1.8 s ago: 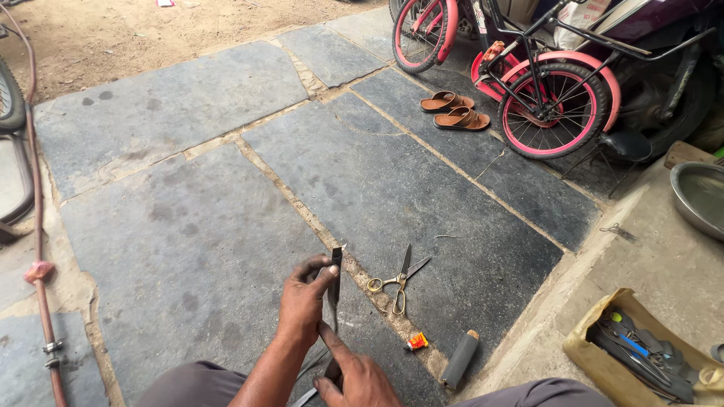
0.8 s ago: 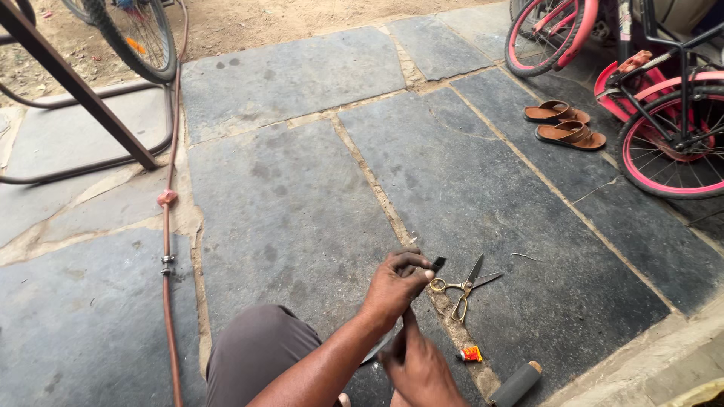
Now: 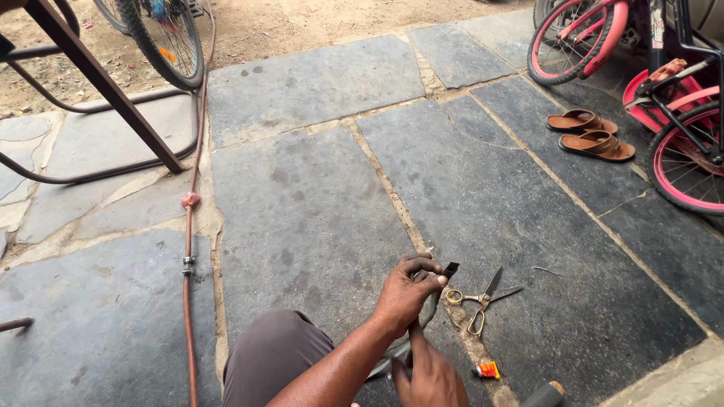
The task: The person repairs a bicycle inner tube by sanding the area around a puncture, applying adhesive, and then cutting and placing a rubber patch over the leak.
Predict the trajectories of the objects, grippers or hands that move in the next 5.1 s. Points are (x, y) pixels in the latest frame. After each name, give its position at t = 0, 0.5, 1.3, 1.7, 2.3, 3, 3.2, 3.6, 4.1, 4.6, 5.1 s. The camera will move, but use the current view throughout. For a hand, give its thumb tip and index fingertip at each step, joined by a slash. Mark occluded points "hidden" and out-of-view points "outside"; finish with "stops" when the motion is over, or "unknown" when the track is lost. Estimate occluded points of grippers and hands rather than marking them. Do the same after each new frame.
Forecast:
black rubber tube strip: (430, 308) (433, 292) (431, 313) (392, 346) (434, 362) (522, 398) outside outside (442, 385) (414, 388) (414, 389)
left hand: (444, 281)/(439, 275) (442, 280)/(438, 272) (437, 290)/(434, 283) (416, 275)/(414, 270) (465, 327)/(462, 319) (488, 396)/(478, 382) (480, 395)/(470, 402) (482, 406)/(470, 391) (442, 346)/(451, 334) (445, 365)/(454, 363) (445, 363)/(452, 363)
right hand: (398, 366)/(418, 315) (398, 340)/(421, 291) (382, 342)/(399, 313) (473, 372)/(466, 365) (480, 332)/(470, 316) (514, 402)/(511, 382) outside outside/(502, 397) (480, 376)/(479, 367) (466, 371)/(473, 364) (465, 370)/(472, 365)

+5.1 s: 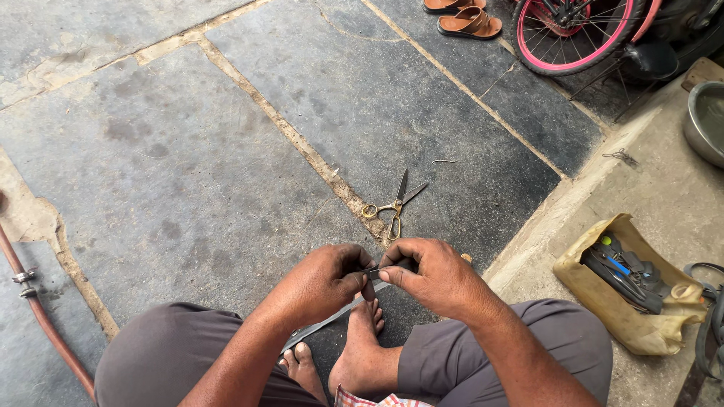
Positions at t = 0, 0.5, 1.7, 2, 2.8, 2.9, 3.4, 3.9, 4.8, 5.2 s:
black rubber tube strip: (339, 312) (339, 313) (302, 252) (280, 275) (250, 326) (235, 331) (286, 284) (283, 294) (278, 294) (272, 298)
brass-handled scissors: (396, 206) (396, 206) (396, 206) (396, 206) (396, 206) (396, 206) (396, 206) (396, 206) (408, 221) (364, 276)
grey-sleeved wooden stick: (466, 259) (466, 259) (443, 280) (452, 288) (331, 310) stops
left hand: (362, 279)/(369, 275) (362, 281)/(369, 278) (256, 208)/(257, 216) (201, 232)/(201, 237) (222, 291)/(218, 284) (183, 284)/(175, 278) (328, 297)/(324, 290) (337, 310)/(334, 304) (327, 299)/(325, 293) (327, 304)/(322, 289)
right hand: (381, 277)/(387, 270) (380, 277)/(388, 271) (446, 257)/(471, 239) (448, 261)/(470, 240) (337, 321)/(330, 298) (338, 321)/(333, 299) (342, 313)/(343, 298) (409, 223)/(400, 211) (410, 235)/(418, 220) (375, 297)/(375, 276)

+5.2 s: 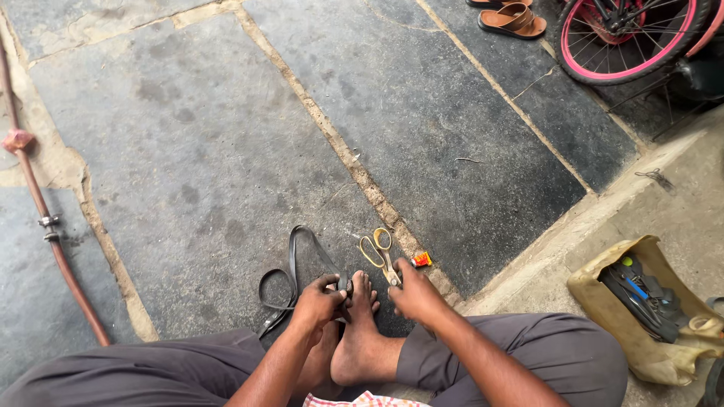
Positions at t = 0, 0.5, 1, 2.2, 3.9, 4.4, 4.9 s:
brass-handled scissors: (388, 269) (360, 293) (361, 288) (360, 295) hidden hidden hidden
right hand: (394, 291)/(395, 270) (366, 307)/(375, 301) (368, 304)/(376, 296) (379, 308)/(381, 299) unknown

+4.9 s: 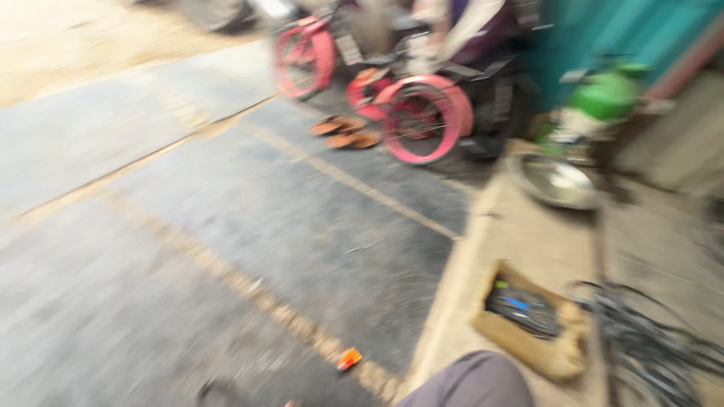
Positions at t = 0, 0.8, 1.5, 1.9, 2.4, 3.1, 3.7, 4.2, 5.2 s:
brass-handled scissors: hidden outside outside outside outside outside outside outside (318, 365)

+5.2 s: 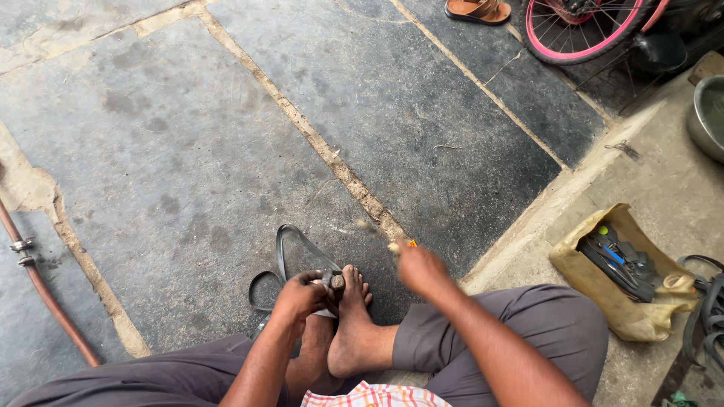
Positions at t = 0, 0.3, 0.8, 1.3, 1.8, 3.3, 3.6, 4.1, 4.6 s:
black rubber tube strip: (283, 266) (291, 254) (292, 251) (296, 251) (331, 241) (435, 167) (477, 209) (517, 188) (460, 198)
brass-handled scissors: (391, 243) (449, 227) (463, 215) stops
grey-sleeved wooden stick: (337, 284) (337, 284) (337, 284) (370, 260) (666, 365) (648, 323) stops
small orange glue tube: (411, 243) (411, 243) (391, 238) (399, 236) (717, 331) (668, 335) stops
left hand: (324, 286)/(323, 272) (300, 272)/(299, 264) (297, 267)/(294, 258) (292, 253)/(291, 251) (324, 218)/(323, 213) (416, 129)/(406, 123) (452, 187)/(456, 185) (501, 214)/(519, 204) (464, 150)/(469, 136)
right hand: (405, 260)/(404, 250) (460, 241)/(459, 230) (394, 252)/(393, 235) (374, 250)/(392, 238) (663, 335)/(688, 339) (468, 230)/(451, 220) (497, 178)/(488, 159) (555, 146)/(523, 143) (464, 250)/(454, 240)

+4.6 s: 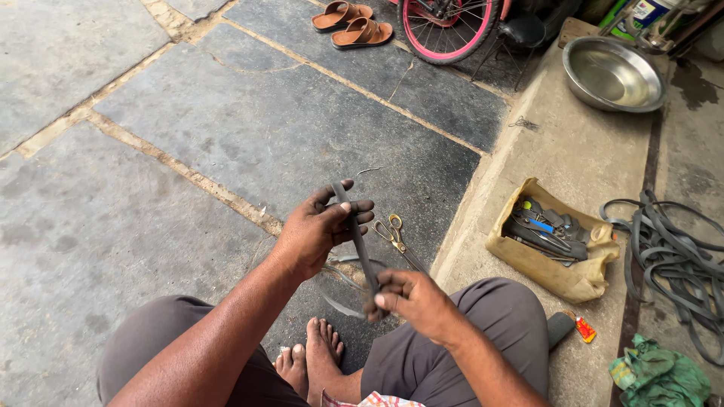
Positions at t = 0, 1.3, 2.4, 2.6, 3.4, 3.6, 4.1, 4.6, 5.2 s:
black rubber tube strip: (360, 249) (366, 251) (374, 259) (374, 271) (384, 239) (386, 238) (382, 234) (372, 249) (368, 248)
left hand: (343, 204)/(350, 185) (348, 217)/(361, 197) (362, 225)/(366, 218) (364, 232)/(368, 256) (389, 251)/(392, 219) (390, 256)/(394, 220) (387, 250)/(382, 226) (385, 265)/(391, 254) (383, 263)/(383, 248)
right hand: (380, 300)/(371, 290) (367, 264)/(368, 249) (384, 273)/(383, 263) (394, 253)/(394, 244) (414, 259)/(407, 254) (400, 259)/(396, 262) (399, 256)/(395, 253) (402, 275)/(401, 261) (402, 275)/(395, 259)

